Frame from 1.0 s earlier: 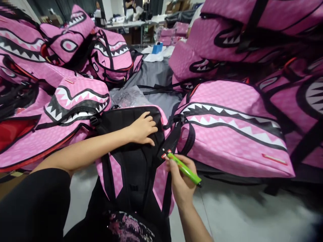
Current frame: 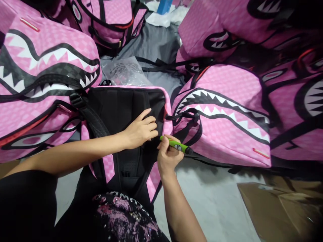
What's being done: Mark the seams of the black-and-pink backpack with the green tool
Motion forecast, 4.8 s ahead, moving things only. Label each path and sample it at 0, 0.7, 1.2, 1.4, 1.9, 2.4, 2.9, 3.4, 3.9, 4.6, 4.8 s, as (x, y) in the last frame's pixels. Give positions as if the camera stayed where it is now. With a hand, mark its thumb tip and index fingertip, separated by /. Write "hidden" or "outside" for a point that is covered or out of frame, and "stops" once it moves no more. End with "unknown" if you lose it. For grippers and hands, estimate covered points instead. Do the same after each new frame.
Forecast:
green pen-shaped tool: (176, 145) (177, 140) (178, 139) (179, 138) (177, 139) (197, 169) (164, 182) (158, 183) (157, 159) (152, 152) (149, 151)
black-and-pink shark backpack: (128, 138) (128, 136) (129, 136) (129, 136) (129, 137) (135, 148) (146, 187) (144, 171) (139, 171) (137, 167) (136, 166)
left hand: (154, 136)/(152, 134) (154, 134)/(152, 134) (155, 134)/(151, 133) (155, 134)/(151, 133) (154, 134)/(151, 133) (157, 136)/(158, 127) (139, 156)/(137, 151) (136, 142)/(147, 112) (136, 137)/(150, 116) (135, 136)/(146, 114) (136, 135)/(147, 114)
right hand: (164, 137)/(161, 139) (165, 134)/(162, 136) (167, 133)/(163, 136) (167, 132)/(163, 136) (165, 133)/(163, 136) (179, 157)/(185, 142) (151, 166)/(147, 157) (143, 172)/(140, 161) (146, 158)/(144, 150) (145, 154)/(140, 146) (143, 153)/(139, 147)

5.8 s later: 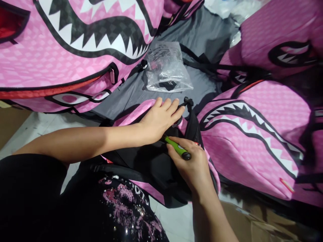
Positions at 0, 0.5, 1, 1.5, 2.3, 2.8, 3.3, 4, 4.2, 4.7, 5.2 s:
green pen-shaped tool: (177, 148) (176, 150) (175, 151) (176, 150) (177, 150) (174, 146) (172, 147) (169, 150) (164, 147) (155, 142) (156, 140)
black-and-pink shark backpack: (157, 155) (158, 152) (157, 151) (158, 149) (161, 150) (152, 146) (151, 150) (161, 162) (160, 160) (158, 153) (158, 153)
left hand: (165, 124)/(184, 108) (165, 124)/(184, 108) (166, 126)/(184, 108) (168, 123)/(183, 107) (167, 124)/(185, 107) (167, 123)/(182, 105) (157, 129)/(182, 106) (142, 123)/(171, 104) (141, 122)/(171, 103) (141, 121)/(169, 101) (142, 120)/(169, 101)

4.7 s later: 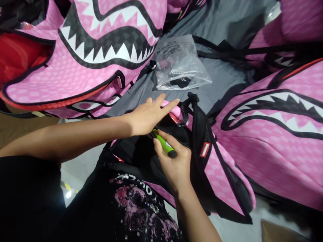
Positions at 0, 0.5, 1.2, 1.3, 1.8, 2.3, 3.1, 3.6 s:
black-and-pink shark backpack: (169, 156) (169, 155) (171, 154) (171, 155) (171, 153) (171, 154) (158, 149) (167, 130)
left hand: (150, 123)/(179, 101) (150, 122)/(178, 101) (151, 123)/(177, 101) (151, 122)/(178, 101) (150, 122)/(178, 101) (151, 120)/(177, 100) (144, 123)/(175, 103) (144, 119)/(173, 105)
right hand: (157, 141)/(157, 132) (157, 138)/(158, 131) (157, 138)/(157, 131) (157, 138)/(158, 131) (156, 138)/(156, 130) (157, 139)/(157, 131) (197, 89)/(193, 88) (184, 85)/(183, 86)

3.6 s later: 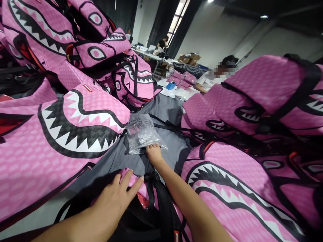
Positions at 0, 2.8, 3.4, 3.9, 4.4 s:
green pen-shaped tool: hidden (120, 221) (122, 213) (115, 209) (113, 219)
black-and-pink shark backpack: (136, 215) (139, 240) outside outside outside
left hand: (113, 198)/(141, 179) (103, 212)/(104, 198) unknown
right hand: (149, 150)/(148, 150) (114, 235)/(107, 217) (113, 227)/(114, 215) (109, 217)/(116, 207) (108, 231)/(111, 218)

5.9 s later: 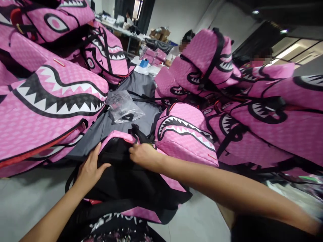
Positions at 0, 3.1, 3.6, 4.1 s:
black-and-pink shark backpack: (129, 178) (194, 132) stops
left hand: (109, 162)/(99, 144) (66, 164)/(69, 157) (112, 187)/(117, 172) (126, 158)/(131, 155)

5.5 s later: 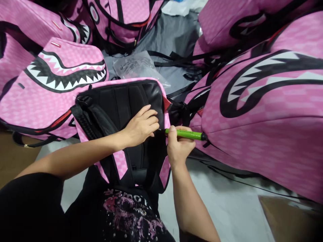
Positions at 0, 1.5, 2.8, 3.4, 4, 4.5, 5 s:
green pen-shaped tool: (186, 134) (184, 132) (208, 223) (141, 166) (145, 154) (146, 147) (151, 145)
black-and-pink shark backpack: (124, 131) (126, 128) (110, 147) (137, 164) (133, 158) (128, 154) (131, 153)
left hand: (155, 134)/(156, 130) (156, 131)/(155, 128) (160, 177)/(145, 154) (126, 120)/(128, 101) (127, 125)/(135, 96) (128, 124)/(149, 101) (133, 123)/(149, 97)
right hand: (173, 126)/(173, 131) (169, 124)/(170, 129) (164, 179)/(172, 159) (128, 149)/(123, 142) (134, 148)/(130, 137) (135, 142)/(132, 138) (141, 141)/(139, 136)

